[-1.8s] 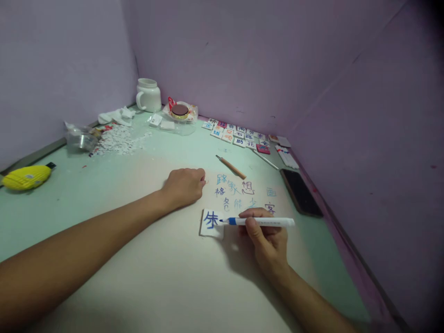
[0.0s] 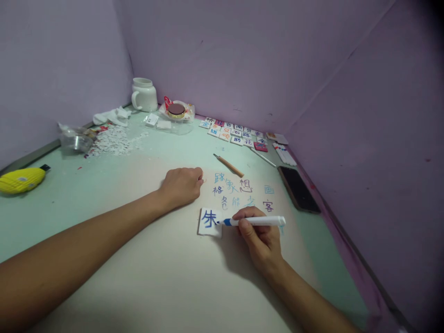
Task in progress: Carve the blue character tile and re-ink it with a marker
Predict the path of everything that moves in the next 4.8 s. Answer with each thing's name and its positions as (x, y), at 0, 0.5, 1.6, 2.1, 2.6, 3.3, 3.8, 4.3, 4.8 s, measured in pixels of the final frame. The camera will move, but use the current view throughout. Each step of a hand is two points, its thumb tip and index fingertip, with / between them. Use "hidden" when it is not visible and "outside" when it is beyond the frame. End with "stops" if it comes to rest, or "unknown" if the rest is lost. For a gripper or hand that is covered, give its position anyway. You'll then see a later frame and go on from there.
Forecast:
white marker with blue tip: (252, 221) (251, 223) (254, 217) (250, 218) (246, 219) (242, 223) (245, 220) (247, 222) (252, 218)
right hand: (238, 221)/(234, 221) (238, 222)/(233, 222) (240, 211)/(234, 214) (232, 215)/(229, 217) (230, 216)/(227, 217) (225, 222)/(222, 221) (228, 218)/(225, 219) (229, 220)/(226, 220) (235, 215)/(232, 214)

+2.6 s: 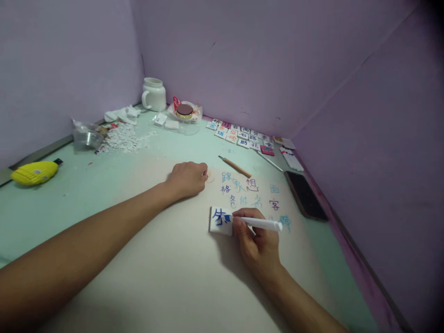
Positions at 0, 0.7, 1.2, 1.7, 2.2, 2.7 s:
white marker with blue tip: (253, 222) (248, 227) (252, 223) (253, 225) (258, 222) (249, 214)
right hand: (236, 218)/(232, 219) (231, 225)/(228, 223) (234, 220)/(231, 221) (235, 222)/(232, 222) (241, 218)/(238, 217) (232, 210)/(229, 209)

